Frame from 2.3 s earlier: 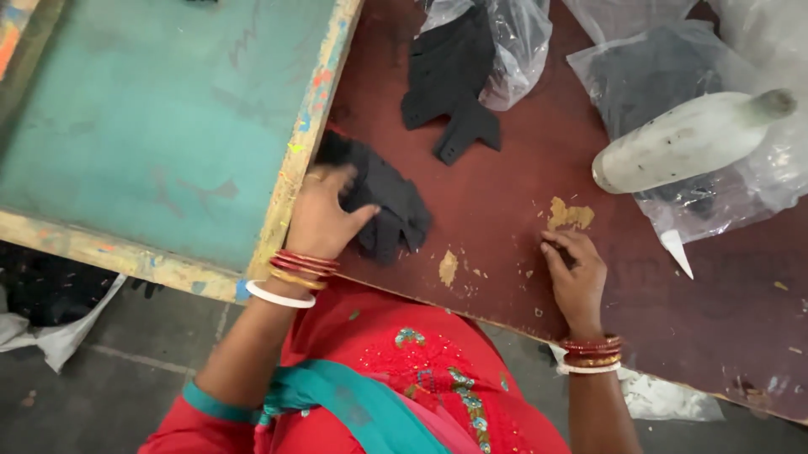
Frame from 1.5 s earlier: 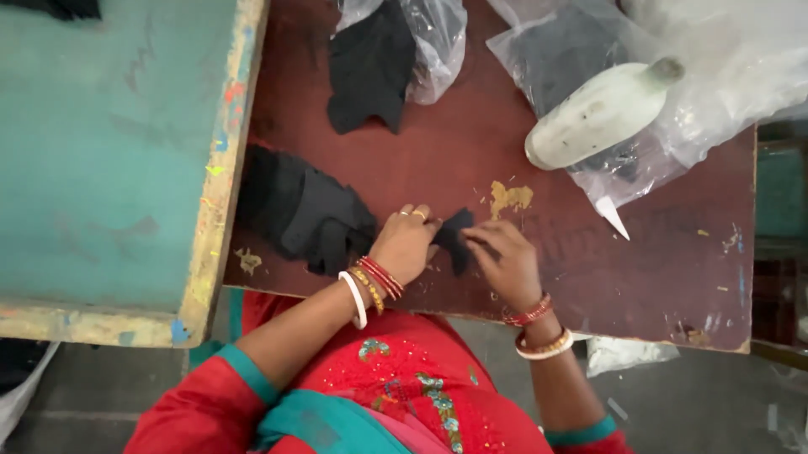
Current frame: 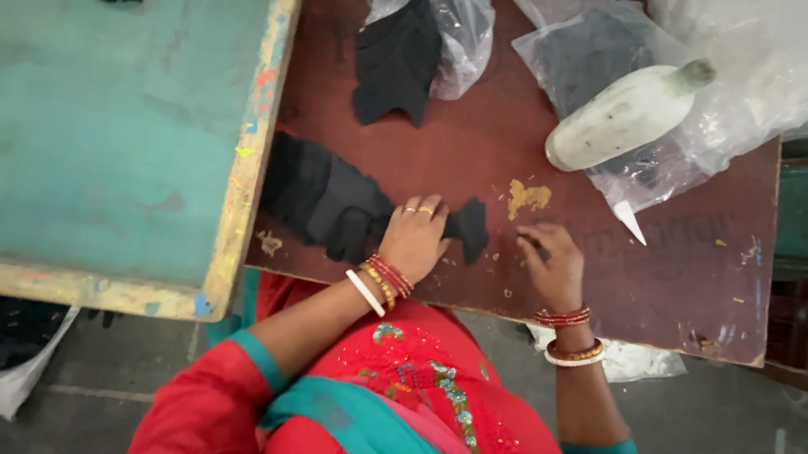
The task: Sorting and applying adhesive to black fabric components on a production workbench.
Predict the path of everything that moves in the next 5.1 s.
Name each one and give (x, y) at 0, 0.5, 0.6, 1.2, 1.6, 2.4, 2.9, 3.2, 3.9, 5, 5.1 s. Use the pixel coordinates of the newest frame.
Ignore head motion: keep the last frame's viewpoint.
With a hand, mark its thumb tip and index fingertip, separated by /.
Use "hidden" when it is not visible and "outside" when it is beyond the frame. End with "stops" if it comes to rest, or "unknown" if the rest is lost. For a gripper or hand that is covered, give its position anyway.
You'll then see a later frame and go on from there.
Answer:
T-shaped black fabric piece: (466, 227) (422, 236) (389, 233) hidden hidden hidden hidden hidden hidden hidden hidden
stack of black fabric pieces: (326, 199) (326, 199) (326, 199) (338, 207) (337, 208) (347, 218) (360, 209) (374, 215) (367, 209) (380, 216) (381, 221)
left hand: (451, 240)/(444, 212) (408, 259)/(415, 239) (381, 259)/(382, 234) (379, 260)/(320, 207) (375, 254)/(317, 206) (377, 259)/(323, 209) (382, 260)/(336, 210) (382, 263)/(356, 215) (380, 249)/(343, 162) (388, 255)/(344, 165) (383, 265)/(344, 183)
right hand: (517, 244)/(517, 231) (432, 244)/(438, 197) (406, 237)/(406, 193) (334, 187)/(339, 159) (299, 158)/(300, 141) (293, 185)/(284, 148) (335, 173)/(328, 157) (404, 196)/(374, 169) (399, 237)/(371, 167) (403, 241)/(378, 169) (406, 242)/(387, 164)

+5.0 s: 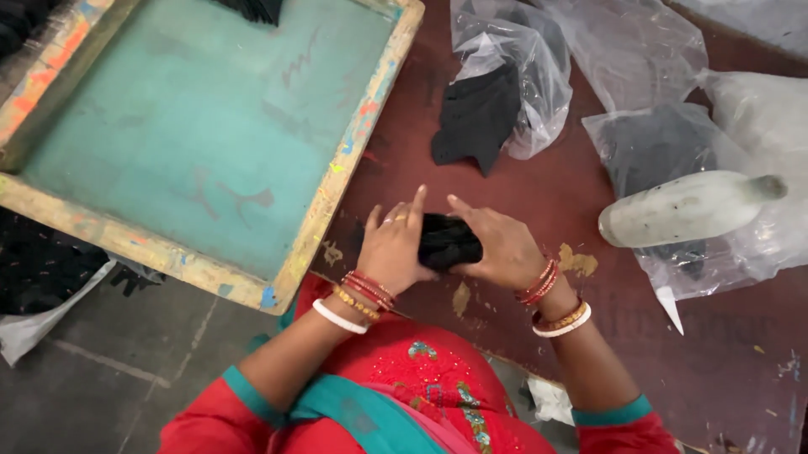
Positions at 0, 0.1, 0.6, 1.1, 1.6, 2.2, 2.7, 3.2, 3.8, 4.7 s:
stack of black fabric pieces: (444, 241) (444, 245) (465, 222) (456, 231) (454, 214) (461, 214) (473, 206) (458, 213) (461, 211) (454, 214)
left hand: (437, 279)/(419, 186) (429, 287)/(413, 201) (457, 253)/(447, 199) (459, 267)/(442, 158) (437, 245)/(436, 177) (453, 243)/(444, 181) (457, 247)/(448, 189) (455, 253)/(448, 210) (448, 246)/(413, 198) (457, 243)/(447, 190)
right hand: (457, 269)/(452, 197) (459, 270)/(461, 193) (447, 261)/(494, 172) (446, 260)/(457, 193) (457, 249)/(471, 173) (450, 243)/(468, 182) (474, 244)/(507, 159) (454, 243)/(458, 222) (454, 240)/(455, 213) (452, 244)/(460, 200)

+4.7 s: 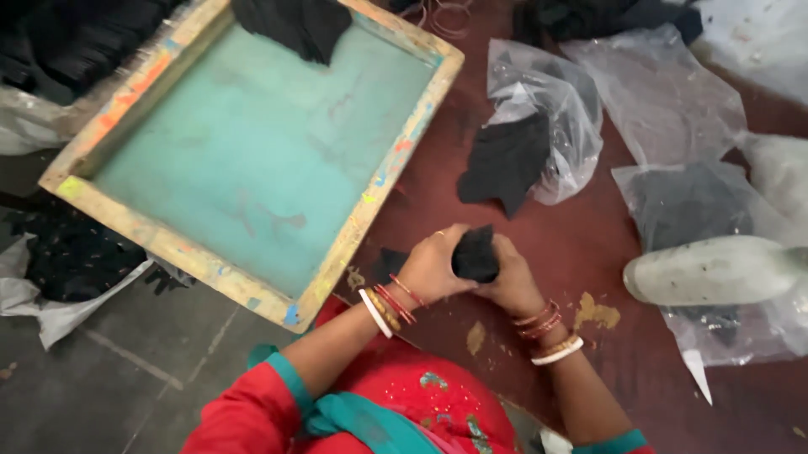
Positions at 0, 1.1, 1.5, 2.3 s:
stack of black fabric pieces: (475, 255) (339, 35) stops
left hand: (475, 284)/(470, 231) (360, 52)/(305, 30) (359, 52)/(275, 40) (399, 123)/(386, 90)
right hand: (469, 282)/(481, 241) (526, 253)/(544, 226) (527, 252)/(542, 228) (417, 272)/(418, 245)

